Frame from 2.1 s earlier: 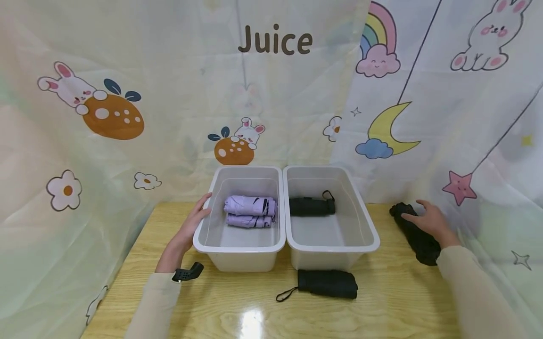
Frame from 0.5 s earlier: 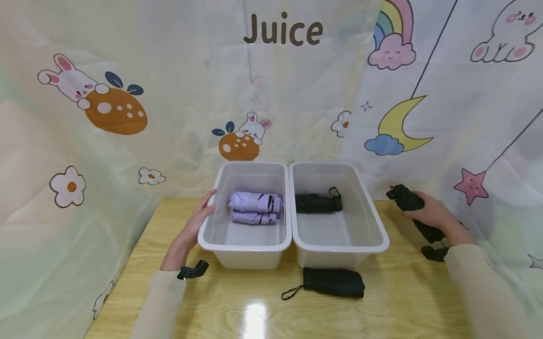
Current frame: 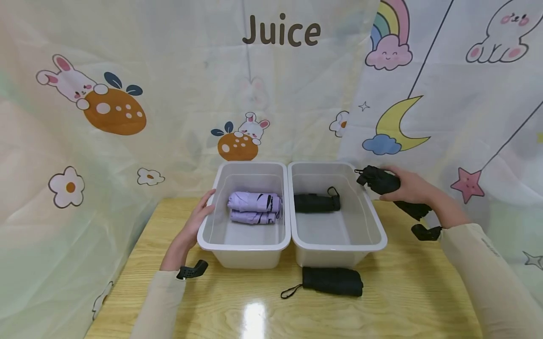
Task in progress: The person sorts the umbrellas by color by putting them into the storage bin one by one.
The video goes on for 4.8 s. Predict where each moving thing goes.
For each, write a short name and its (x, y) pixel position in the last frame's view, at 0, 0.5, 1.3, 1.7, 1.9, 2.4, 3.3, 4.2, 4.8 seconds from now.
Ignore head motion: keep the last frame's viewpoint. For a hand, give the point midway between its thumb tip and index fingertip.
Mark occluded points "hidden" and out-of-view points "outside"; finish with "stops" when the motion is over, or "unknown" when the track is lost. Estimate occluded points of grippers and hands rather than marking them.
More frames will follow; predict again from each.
black folded umbrella: (395, 191) (361, 188) (326, 199) (324, 202) (323, 204) (321, 207) (321, 212) (322, 217) (322, 217)
right hand: (382, 184) (348, 185) (318, 200) (315, 205) (313, 207) (311, 209) (313, 212) (318, 191) (331, 208)

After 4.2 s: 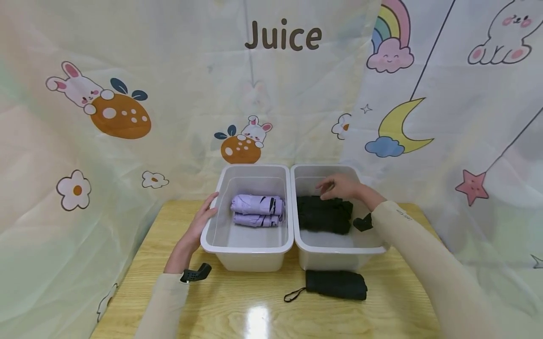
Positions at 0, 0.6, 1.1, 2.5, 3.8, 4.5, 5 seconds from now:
black sleeved umbrella with strap: (335, 284) (335, 284) (335, 284) (330, 293) (336, 218) (333, 186) (326, 192)
right hand: (321, 193) (333, 210) (358, 271) (318, 294) (334, 222) (323, 187) (319, 192)

